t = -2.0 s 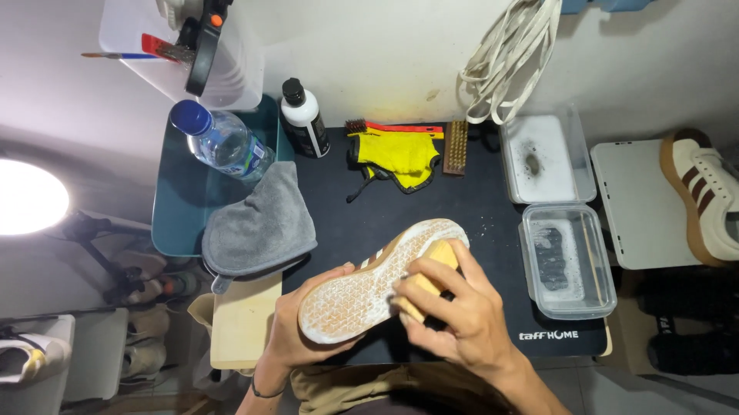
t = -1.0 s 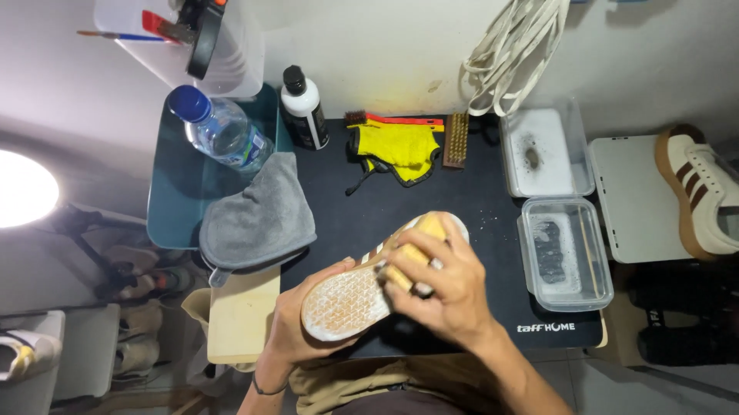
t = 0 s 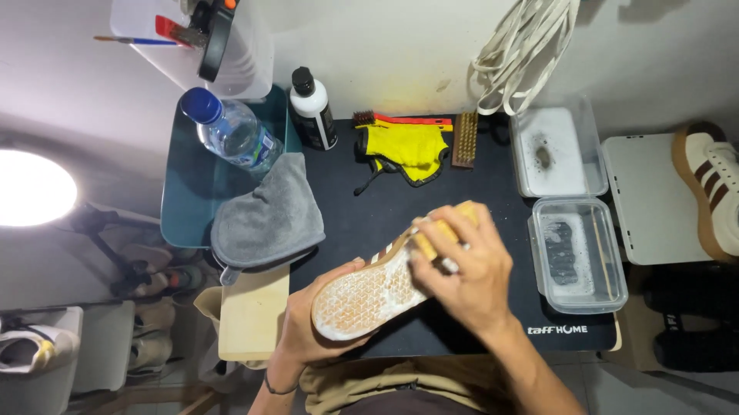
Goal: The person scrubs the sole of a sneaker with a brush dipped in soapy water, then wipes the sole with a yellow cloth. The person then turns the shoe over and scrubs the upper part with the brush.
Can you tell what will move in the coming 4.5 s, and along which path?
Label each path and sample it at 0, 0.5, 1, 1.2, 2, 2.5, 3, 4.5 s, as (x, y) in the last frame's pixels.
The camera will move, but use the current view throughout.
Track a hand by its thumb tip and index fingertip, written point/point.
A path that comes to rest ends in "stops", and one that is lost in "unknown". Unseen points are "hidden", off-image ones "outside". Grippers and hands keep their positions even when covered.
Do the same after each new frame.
white sneaker with brown stripes and gum sole: (390, 277) (391, 280) (390, 277) (391, 279) (389, 278) (413, 254) (420, 259) (418, 259)
wooden block scrub brush: (446, 232) (432, 287) (470, 244) (434, 276) (443, 248) (411, 262) (408, 298) (451, 261)
left hand: (376, 334)/(350, 266) (375, 338)/(351, 268) (374, 335)/(349, 265) (374, 337)/(349, 267) (378, 341)/(349, 271) (403, 310)/(371, 257) (389, 308)/(375, 267) (411, 318)/(382, 262)
right hand: (412, 250)/(419, 230) (405, 318)/(406, 300) (440, 252)/(440, 237) (401, 295)/(407, 282) (413, 262)/(416, 245) (377, 286)/(378, 259) (379, 328)/(382, 304) (424, 285)/(431, 252)

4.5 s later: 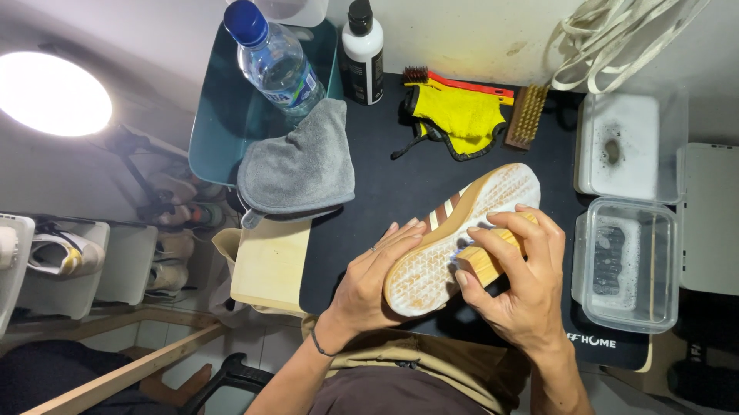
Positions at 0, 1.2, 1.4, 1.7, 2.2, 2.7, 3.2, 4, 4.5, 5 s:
wooden block scrub brush: (497, 248) (498, 250) (499, 251) (503, 253) (507, 262) (522, 248) (443, 290) (485, 249) (413, 303) (427, 271)
left hand: (438, 300)/(418, 235) (440, 303)/(418, 236) (441, 304)/(417, 235) (446, 312)/(420, 236) (446, 314)/(420, 243) (441, 317)/(418, 242) (428, 292)/(414, 234) (436, 303)/(420, 237) (418, 276)/(420, 240) (418, 267)/(412, 235)
right hand: (460, 268)/(475, 234) (465, 271)/(477, 231) (465, 270)/(479, 229) (461, 272)/(477, 235) (462, 278)/(477, 243) (485, 255)/(495, 228) (408, 323)/(412, 294) (450, 256)/(462, 236) (389, 388)/(370, 314) (381, 307)/(391, 268)

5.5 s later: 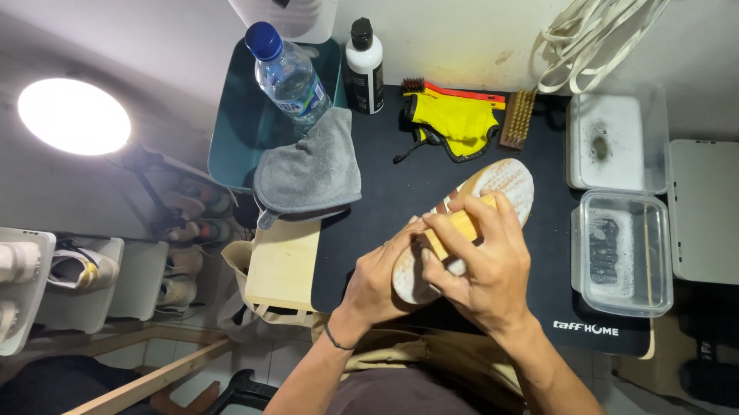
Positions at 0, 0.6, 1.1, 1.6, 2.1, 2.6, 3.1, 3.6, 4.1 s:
wooden block scrub brush: (461, 226) (467, 226) (415, 281) (445, 270) (497, 242) (413, 272) (421, 256) (460, 222) (430, 248)
left hand: (441, 278)/(419, 228) (438, 278)/(418, 230) (411, 258)/(417, 232) (423, 267)/(413, 225) (442, 287)/(413, 225) (416, 257)/(419, 230) (410, 255)/(416, 227) (437, 275)/(413, 224) (418, 258)/(414, 224)
right hand: (428, 245)/(429, 218) (438, 234)/(437, 213) (398, 341)/(382, 297) (411, 296)/(411, 279) (461, 254)/(468, 236) (386, 312)/(378, 278) (390, 286)/(388, 263) (426, 243)/(427, 220) (400, 301)/(399, 257)

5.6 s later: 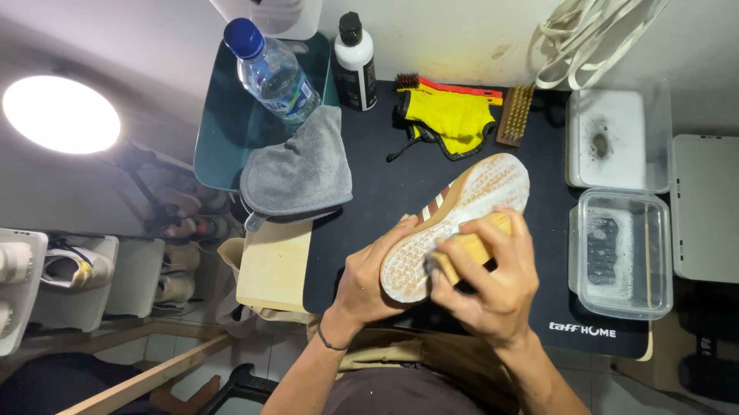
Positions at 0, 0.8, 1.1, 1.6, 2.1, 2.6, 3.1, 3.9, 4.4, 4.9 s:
white sneaker with brown stripes and gum sole: (455, 227) (454, 226) (456, 225) (459, 227) (463, 228) (465, 223) (445, 225) (445, 226) (434, 223) (420, 225)
wooden block scrub brush: (472, 246) (446, 296) (447, 295) (474, 244) (478, 235) (419, 292) (505, 217) (447, 262) (513, 181) (462, 202)
left hand: (433, 285)/(406, 226) (426, 280)/(406, 224) (432, 287)/(407, 225) (440, 285)/(414, 229) (445, 286)/(418, 229) (420, 257)/(414, 228) (430, 292)/(401, 220) (422, 287)/(400, 219) (415, 285)/(395, 211) (401, 279)/(385, 209)
right hand: (432, 266)/(441, 246) (412, 332)/(410, 304) (420, 355)/(413, 305) (436, 252)/(440, 239) (437, 248)/(445, 226) (392, 339)/(379, 313) (477, 221)/(479, 204) (417, 291)/(415, 277) (484, 186)/(484, 169) (436, 231)/(429, 211)

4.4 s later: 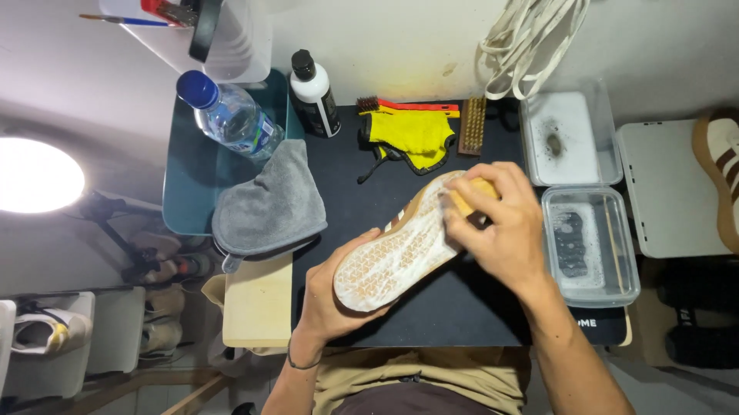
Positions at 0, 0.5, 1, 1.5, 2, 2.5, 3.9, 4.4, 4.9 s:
wooden block scrub brush: (475, 194) (429, 220) (470, 180) (417, 241) (485, 197) (479, 232) (467, 199) (371, 285) (425, 237)
left hand: (396, 305)/(368, 236) (382, 301)/(358, 235) (383, 308)/(362, 237) (383, 309)/(362, 238) (383, 303)/(358, 234) (383, 306)/(360, 236) (384, 315)/(360, 243) (370, 295)/(357, 247) (396, 316)/(361, 249)
right hand: (449, 201)/(446, 185) (408, 251)/(398, 233) (450, 185)/(448, 169) (395, 282)/(388, 260) (466, 211)/(465, 191) (456, 237)/(455, 225) (448, 198)/(446, 182) (344, 334)/(337, 299) (399, 241)/(396, 228)

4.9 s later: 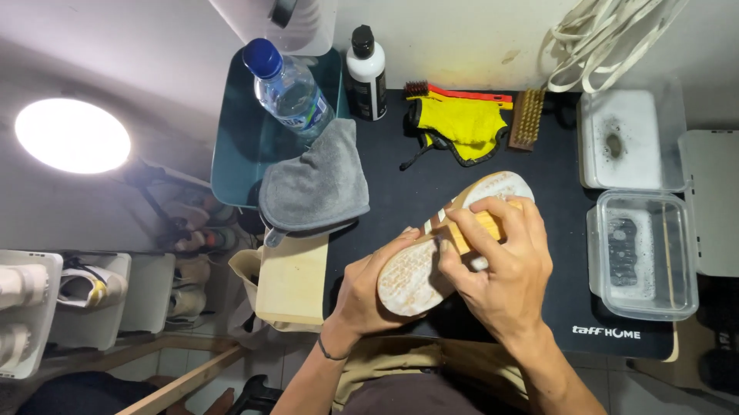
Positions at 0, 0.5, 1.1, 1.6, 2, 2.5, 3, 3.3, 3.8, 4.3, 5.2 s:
white sneaker with brown stripes and gum sole: (453, 243) (463, 236) (470, 240) (489, 250) (492, 243) (483, 245) (474, 240) (472, 237) (461, 235) (453, 233) (454, 234)
wooden block scrub brush: (479, 229) (415, 285) (431, 303) (513, 262) (473, 301) (527, 241) (486, 310) (479, 305) (540, 180) (491, 202) (539, 191)
left hand: (437, 306)/(407, 236) (414, 274)/(418, 244) (425, 277)/(428, 248) (473, 306)/(447, 253) (453, 288)/(442, 253) (478, 311)/(436, 246) (455, 297)/(427, 239) (452, 292)/(425, 234) (446, 300)/(414, 229) (442, 294)/(412, 224) (443, 295)/(413, 226)
right hand: (451, 231)/(449, 218) (386, 332)/(376, 298) (402, 336)/(396, 321) (474, 270)/(480, 255) (440, 340)/(430, 320) (495, 250)/(495, 231) (466, 360)/(448, 332) (460, 357)/(443, 327) (515, 187)/(512, 166) (461, 230)/(455, 212) (510, 197)/(512, 178)

